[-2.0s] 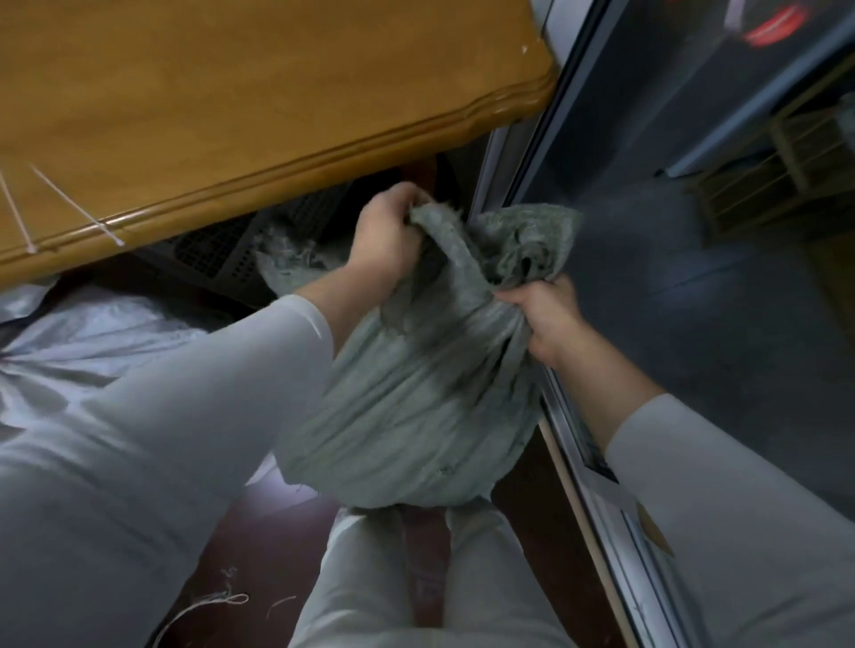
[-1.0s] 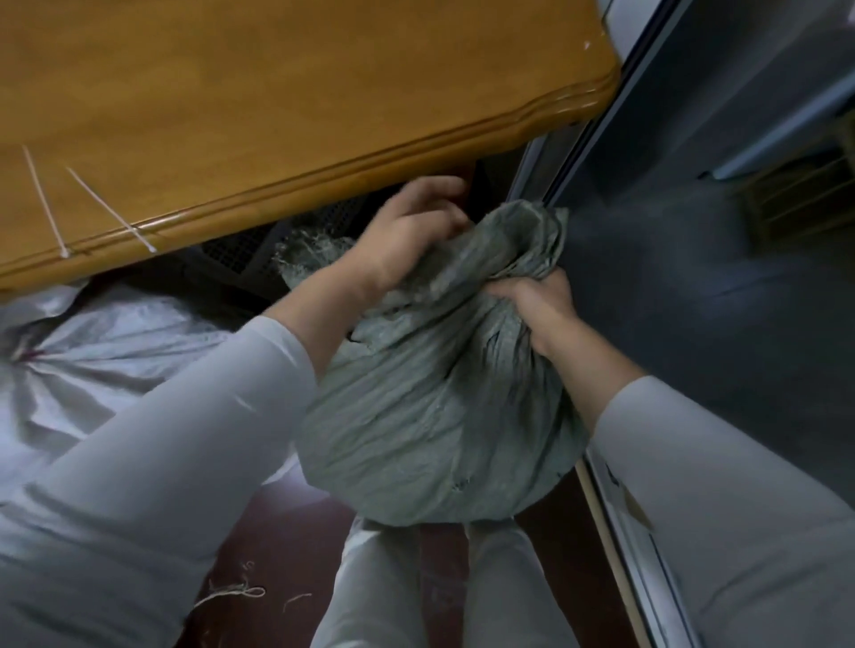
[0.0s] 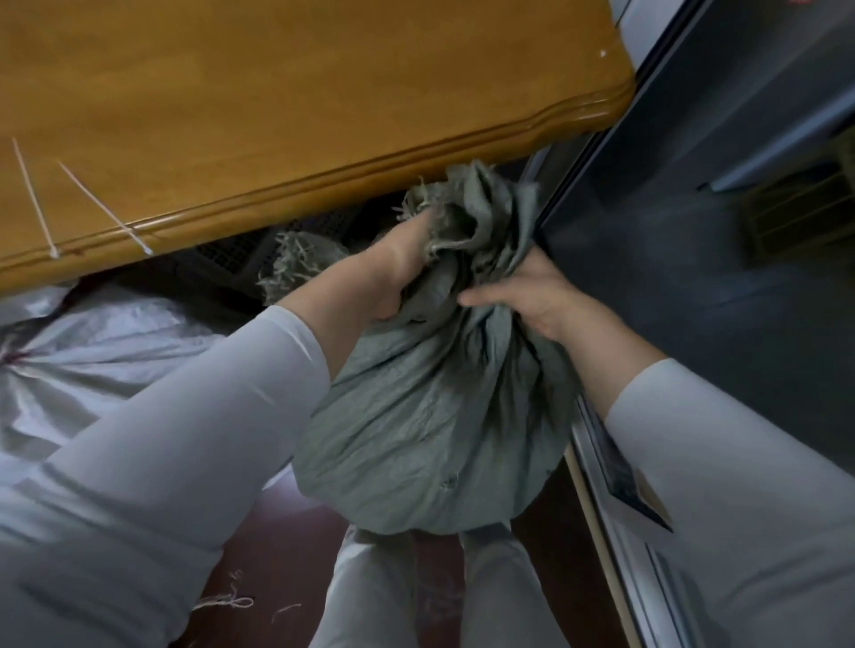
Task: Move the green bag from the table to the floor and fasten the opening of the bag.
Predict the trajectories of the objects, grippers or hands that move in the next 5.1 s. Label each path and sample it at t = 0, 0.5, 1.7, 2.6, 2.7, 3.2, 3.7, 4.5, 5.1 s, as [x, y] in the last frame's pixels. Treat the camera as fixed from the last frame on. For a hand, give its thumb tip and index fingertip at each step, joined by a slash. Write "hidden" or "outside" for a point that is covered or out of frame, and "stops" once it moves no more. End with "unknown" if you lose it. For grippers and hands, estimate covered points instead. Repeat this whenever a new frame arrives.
green woven sack: [441, 387] [427, 379] [434, 359] [435, 357] [435, 356] [437, 372] [421, 383] [418, 386] [424, 363]
left hand: [464, 207]/[485, 246] [414, 279]/[424, 193] [459, 333]/[464, 298] [445, 294]/[438, 296] [450, 304]/[442, 288] [461, 323]/[432, 271] [424, 324]/[400, 312] [467, 318]/[393, 263] [421, 267]/[401, 291]
right hand: [450, 298]/[474, 238] [460, 278]/[474, 246] [441, 257]/[453, 230] [480, 298]/[427, 280] [473, 280]/[416, 269] [465, 292]/[474, 288] [424, 309]/[430, 313] [437, 309]/[438, 294] [510, 240]/[485, 240]

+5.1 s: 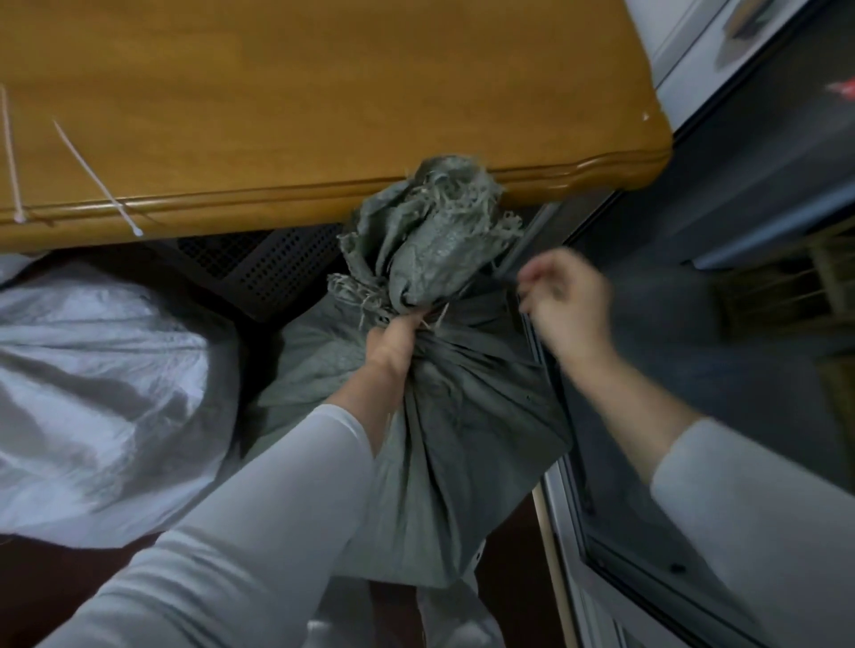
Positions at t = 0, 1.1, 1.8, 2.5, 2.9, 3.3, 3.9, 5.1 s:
green woven sack: [425, 401] [408, 414] [393, 426] [343, 429] [333, 428] [340, 429] [380, 423] [393, 431]
white zip tie: [96, 179] [96, 179] [96, 179] [96, 179] [96, 179] [333, 259] [415, 325] [416, 368]
left hand: [440, 297]/[408, 320] [419, 337]/[396, 342] [413, 315]/[396, 324] [300, 334]/[316, 380] [112, 183]/[148, 222] [291, 335]/[302, 324] [363, 343]/[366, 363] [390, 371]/[385, 375]
right hand: [542, 282]/[519, 278] [398, 327]/[401, 322] [370, 398]/[404, 291] [325, 363]/[341, 331] [327, 374]/[339, 323] [330, 371]/[346, 324] [366, 369]/[378, 334] [425, 343]/[412, 339]

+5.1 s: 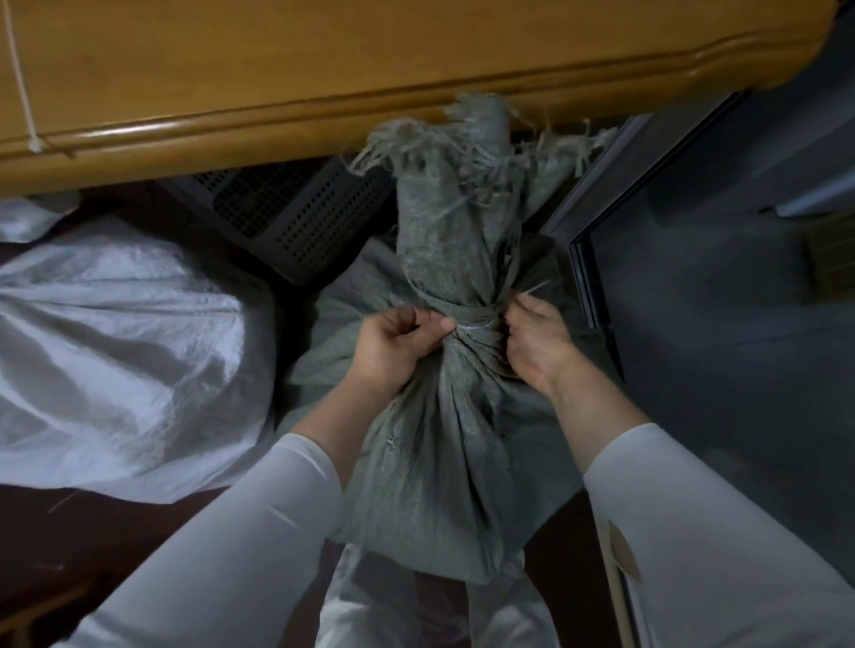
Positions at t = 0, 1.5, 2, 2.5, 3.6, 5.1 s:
green woven sack: [454, 394] [466, 398] [470, 405] [494, 403] [482, 401] [449, 406]
white zip tie: [477, 325] [493, 352] hidden hidden [514, 352] [469, 349]
left hand: [450, 327]/[446, 331] [486, 356]/[462, 363] [490, 354]/[483, 357] [538, 321]/[517, 315] [514, 366]/[507, 343] [459, 349]/[458, 341]

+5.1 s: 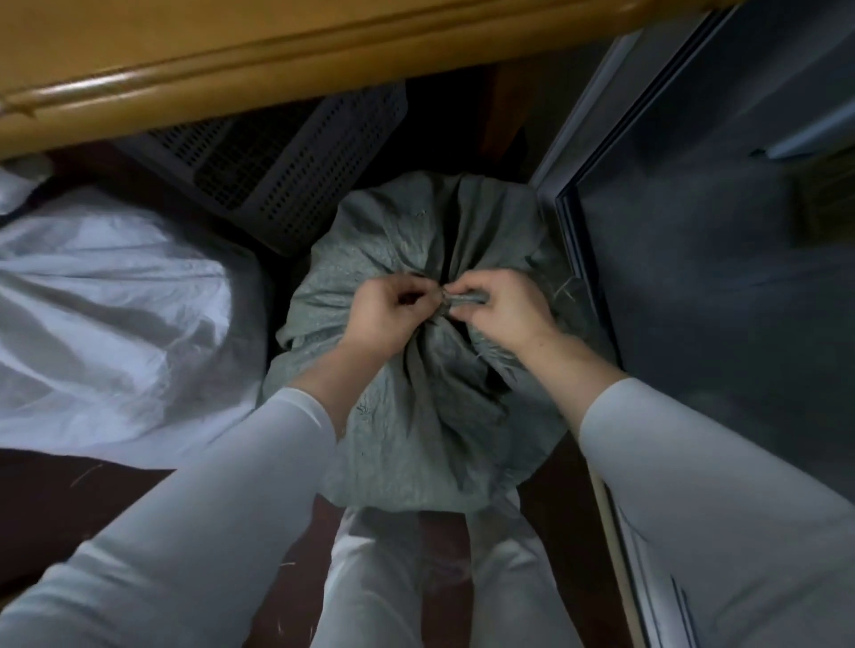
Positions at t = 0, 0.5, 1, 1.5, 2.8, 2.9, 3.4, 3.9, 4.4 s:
green woven sack: [427, 350] [443, 346] [445, 342] [453, 342] [463, 326] [465, 325] [469, 330] [467, 329] [441, 327]
white zip tie: [446, 297] [459, 300] [464, 303] [470, 305] [485, 281] [487, 283] [497, 292] [501, 271] [443, 249]
left hand: [434, 294]/[434, 287] [437, 289]/[441, 279] [459, 292]/[459, 280] [449, 293]/[457, 281] [474, 289]/[481, 289] [483, 286]/[484, 285] [490, 290]/[499, 286] [500, 258]/[500, 263] [437, 251]/[436, 257]
right hand: [449, 306]/[444, 285] [464, 310]/[467, 297] [470, 300]/[469, 298] [475, 305]/[477, 304] [487, 284]/[484, 279] [493, 282]/[493, 276] [508, 293]/[503, 288] [509, 279]/[506, 274] [452, 249]/[447, 243]

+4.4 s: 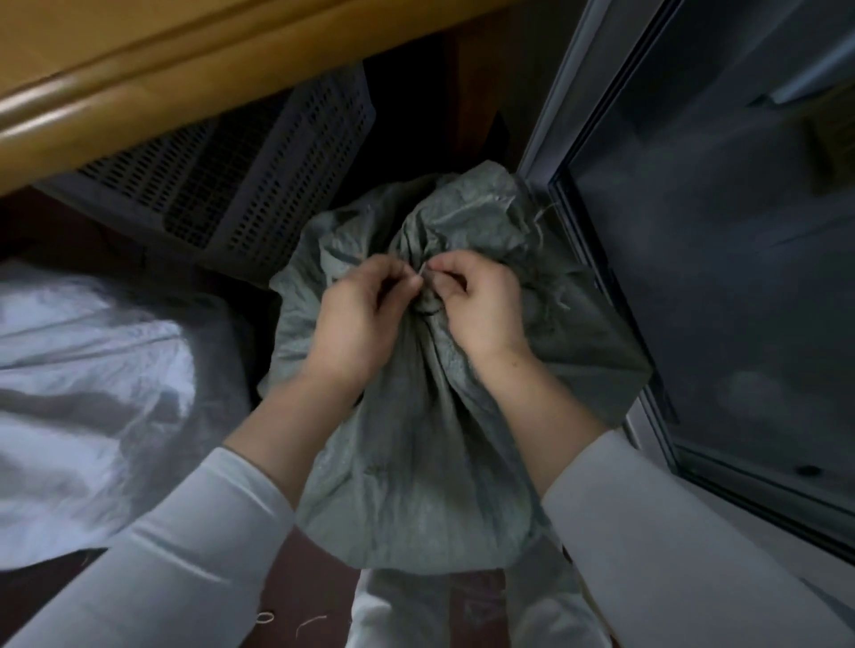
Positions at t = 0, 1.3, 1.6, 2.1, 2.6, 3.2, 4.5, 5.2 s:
green woven sack: [434, 367] [439, 359] [441, 360] [441, 359] [433, 359] [426, 355] [435, 344] [435, 343]
white zip tie: [422, 273] [448, 263] [458, 264] [463, 271] [441, 274] [433, 266] [444, 260] [441, 248]
left hand: [414, 277]/[414, 285] [439, 264]/[442, 252] [453, 258]/[454, 253] [462, 276]/[460, 260] [434, 262]/[440, 263] [425, 259]/[430, 259] [448, 248]/[443, 252] [429, 259]/[436, 231]
right hand: [434, 271]/[426, 263] [453, 273]/[449, 263] [462, 279]/[464, 268] [462, 287]/[475, 270] [447, 287]/[446, 272] [436, 273]/[433, 262] [438, 270]/[440, 258] [449, 261]/[449, 254]

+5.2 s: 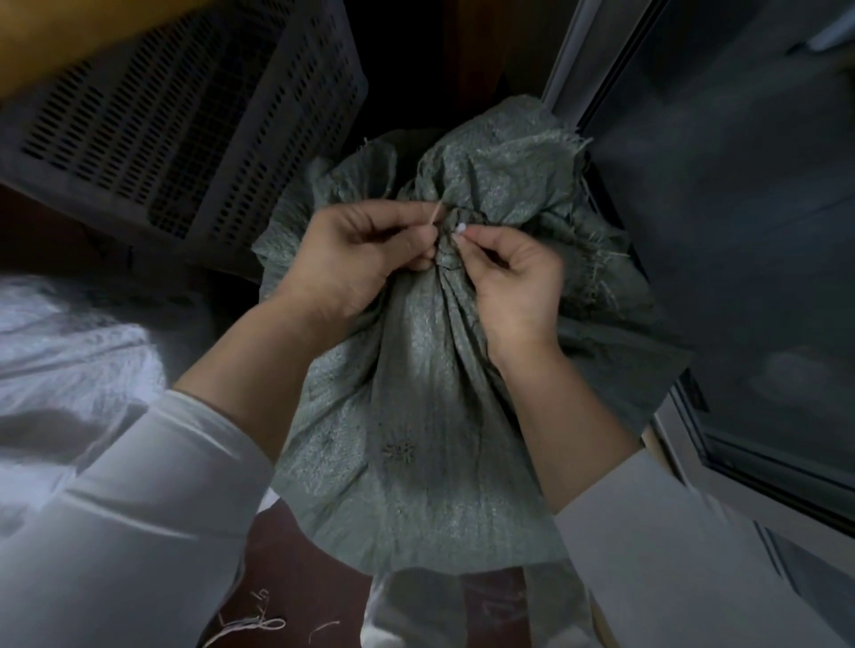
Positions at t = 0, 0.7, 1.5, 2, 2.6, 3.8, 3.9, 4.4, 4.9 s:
green woven sack: [441, 341] [442, 345] [443, 346] [443, 346] [443, 349] [466, 360] [466, 362] [469, 374] [487, 383]
white zip tie: [445, 223] [459, 233] [461, 235] [461, 237] [460, 246] [485, 256] [485, 263] [490, 274] hidden
left hand: [430, 236]/[437, 200] [446, 227]/[453, 224] [453, 232]/[455, 226] [457, 233]/[462, 228] [455, 244]/[465, 214] [484, 252]/[475, 232] [482, 253]/[474, 236] [480, 269]/[471, 244] [508, 285]/[508, 278]
right hand: [455, 239]/[454, 231] [453, 244]/[455, 234] [455, 245]/[458, 233] [465, 252]/[467, 230] [470, 254]/[455, 245] [492, 261]/[494, 263] [490, 267]/[493, 265] [505, 281]/[498, 292] [563, 325]/[542, 323]

